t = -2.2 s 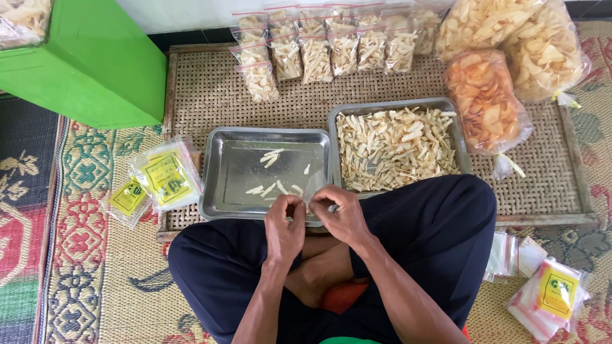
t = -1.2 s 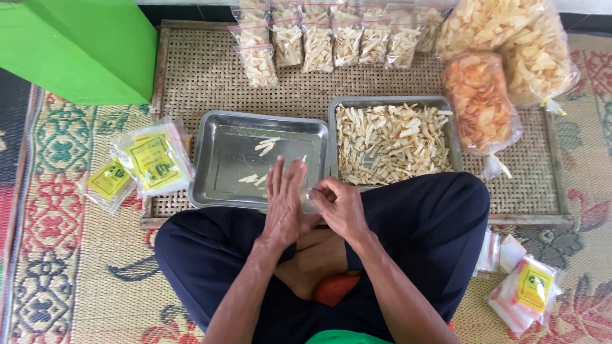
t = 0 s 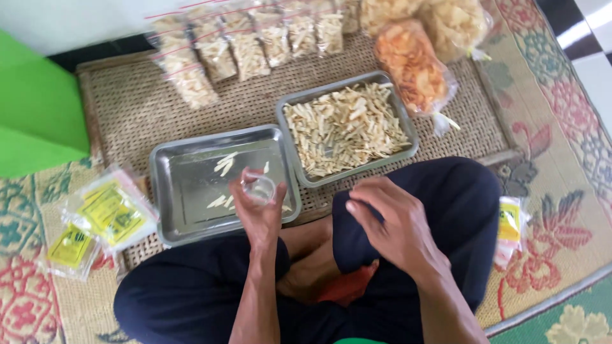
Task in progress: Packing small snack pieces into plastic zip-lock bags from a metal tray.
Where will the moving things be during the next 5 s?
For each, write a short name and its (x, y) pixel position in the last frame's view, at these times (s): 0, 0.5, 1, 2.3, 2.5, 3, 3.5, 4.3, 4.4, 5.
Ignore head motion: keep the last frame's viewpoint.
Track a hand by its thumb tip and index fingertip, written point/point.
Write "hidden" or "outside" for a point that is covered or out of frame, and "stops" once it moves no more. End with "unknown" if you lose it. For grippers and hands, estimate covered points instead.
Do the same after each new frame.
small clear zip-lock bag: (258, 189) (285, 200) (345, 181) (323, 147) (317, 149) (317, 149) (319, 145) (323, 139) (322, 139) (327, 141)
handful of pale snack sticks: hidden hidden hidden hidden hidden hidden (357, 108) (356, 120) (355, 121) (345, 129)
left hand: (285, 183)/(256, 182) (316, 195)/(276, 188) (363, 181)/(341, 157) (352, 150)/(314, 124) (342, 155)/(306, 124) (342, 150)/(305, 132) (340, 145)/(310, 129) (340, 142)/(314, 125) (338, 141)/(312, 125) (344, 142)/(322, 122)
right hand: (349, 200)/(347, 199) (358, 225)/(358, 222) (380, 174)/(377, 167) (354, 113)/(353, 106) (349, 123)/(347, 111) (347, 130)/(344, 122) (356, 116)/(352, 109) (346, 128)/(344, 121) (351, 131)/(343, 121) (345, 128)/(337, 118)

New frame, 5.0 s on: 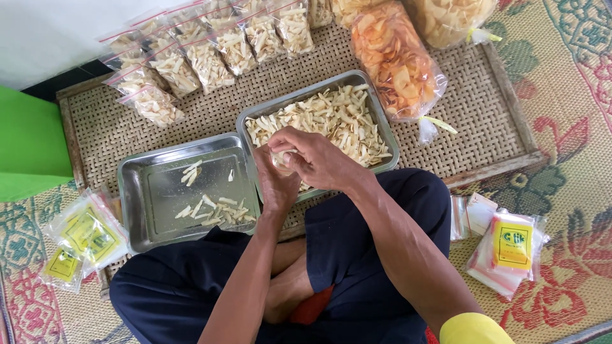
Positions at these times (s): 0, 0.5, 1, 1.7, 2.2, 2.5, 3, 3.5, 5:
small clear zip-lock bag: (282, 161) (286, 162) (280, 165) (270, 169) (268, 182) (264, 178) (276, 166) (282, 168) (276, 149)
handful of pale snack sticks: hidden hidden hidden hidden hidden (310, 143) (282, 155) (286, 162) hidden
left hand: (303, 160)/(274, 141) (304, 160)/(279, 145) (297, 165)/(276, 148) (291, 161)/(265, 155) (273, 168)/(254, 158) (290, 169)/(263, 158) (294, 168)/(270, 153) (298, 172)/(278, 157) (302, 155)/(267, 130)
right hand: (283, 156)/(271, 146) (297, 151)/(300, 157) (290, 150)/(285, 153) (313, 137)/(312, 140) (315, 152)/(311, 148) (311, 148)/(309, 146) (285, 153)/(289, 149) (289, 161)/(283, 156) (268, 145)/(288, 148)

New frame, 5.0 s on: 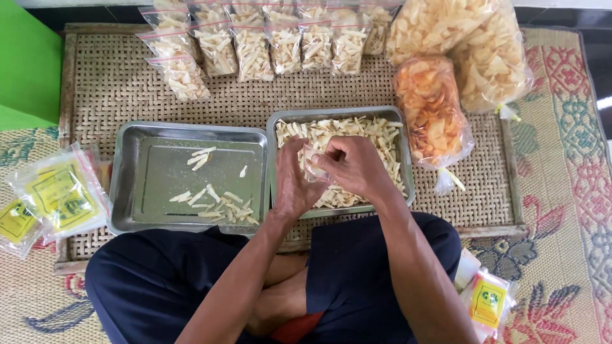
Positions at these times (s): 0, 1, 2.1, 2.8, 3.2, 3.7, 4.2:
small clear zip-lock bag: (314, 164) (289, 156) (302, 160) (315, 158) (313, 159) (314, 164) (311, 161)
handful of pale snack sticks: hidden hidden (347, 138) (322, 141) hidden hidden hidden
left hand: (332, 175)/(308, 142) (318, 161)/(286, 138) (322, 169)/(298, 137) (328, 165)/(311, 141) (323, 165)/(311, 140) (333, 173)/(306, 137) (324, 163)/(304, 147)
right hand: (313, 160)/(330, 168) (321, 167)/(327, 136) (348, 144)/(353, 145) (321, 144)/(329, 143) (324, 153)/(319, 153) (323, 147)/(315, 150) (324, 153)/(319, 152)

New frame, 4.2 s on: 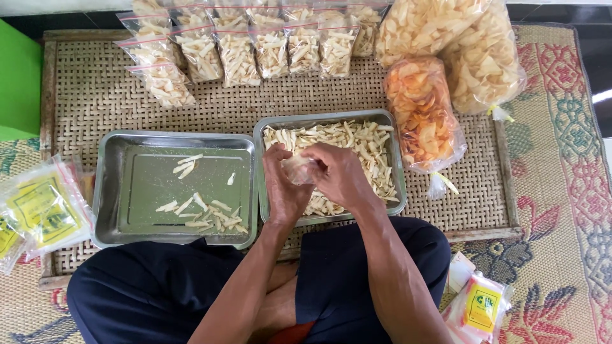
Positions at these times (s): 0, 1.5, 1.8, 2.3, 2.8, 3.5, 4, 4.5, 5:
small clear zip-lock bag: (297, 169) (286, 166) (285, 172) (279, 179) (274, 180) (275, 177) (283, 176) (291, 175) (291, 174)
handful of pale snack sticks: hidden hidden hidden hidden hidden (324, 152) (321, 146) (320, 152) (316, 163)
left hand: (312, 170)/(291, 155) (262, 160)/(280, 155) (269, 160)/(275, 158) (258, 166)/(267, 165) (250, 166)/(260, 165) (255, 163)/(263, 164) (265, 163)/(261, 168) (269, 163)/(265, 169) (273, 162)/(269, 168)
right hand: (310, 161)/(305, 161) (309, 165)/(302, 158) (300, 170)/(297, 163) (312, 173)/(309, 144) (314, 172)/(308, 160) (330, 164)/(327, 160) (325, 158)/(328, 153) (322, 162)/(323, 159) (321, 174)/(320, 170)

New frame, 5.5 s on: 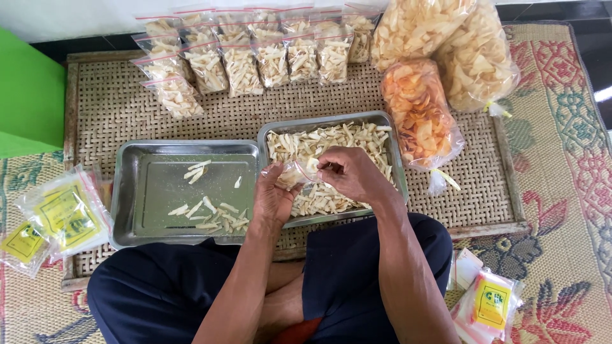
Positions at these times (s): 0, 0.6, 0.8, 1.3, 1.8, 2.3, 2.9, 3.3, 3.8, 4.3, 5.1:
small clear zip-lock bag: (295, 175) (303, 176) (305, 175) (303, 176) (299, 168) (292, 168) (287, 166) (273, 180) (266, 201) (263, 185) (279, 181)
left hand: (278, 163)/(276, 167) (287, 166)/(283, 167) (289, 167)/(287, 169) (288, 168)/(288, 169) (282, 158)/(293, 157) (271, 157)/(288, 155) (272, 163)/(278, 160) (259, 180)/(270, 171) (252, 198)/(256, 173) (251, 189)/(262, 167) (285, 207)/(273, 162)
right hand: (318, 171)/(315, 171) (328, 175)/(318, 173) (326, 173)/(315, 170) (321, 170)/(310, 166) (315, 169)/(298, 152) (303, 176)/(293, 165) (298, 168)/(294, 164) (314, 175)/(314, 151) (312, 173)/(311, 166) (311, 166)/(305, 162) (296, 176)/(294, 168)

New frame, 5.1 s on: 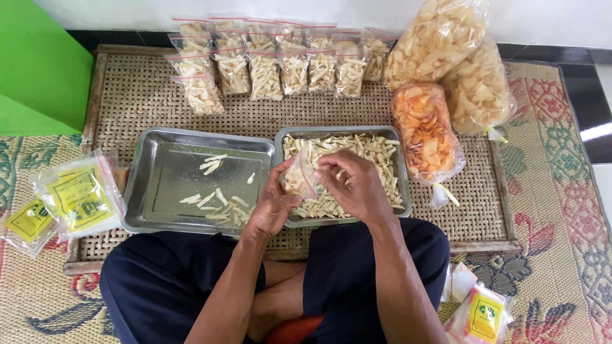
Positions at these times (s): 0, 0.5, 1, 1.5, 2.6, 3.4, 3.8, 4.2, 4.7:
small clear zip-lock bag: (300, 176) (307, 183) (292, 186) (295, 189) (300, 185) (302, 189) (301, 187) (289, 180) (291, 184)
handful of pale snack sticks: hidden hidden hidden hidden (325, 171) (314, 178) hidden hidden hidden
left hand: (303, 202)/(292, 160) (328, 203)/(304, 151) (313, 194)/(292, 165) (314, 197)/(294, 167) (313, 192)/(295, 170) (310, 196)/(299, 175) (306, 194)/(295, 174) (313, 182)/(286, 164) (316, 192)/(291, 170)
right hand: (320, 171)/(318, 163) (310, 180)/(310, 181) (332, 183)/(332, 170) (324, 182)/(323, 169) (315, 182)/(317, 174) (312, 186)/(310, 179) (309, 182)/(307, 177) (317, 190)/(320, 172) (316, 194)/(318, 179)

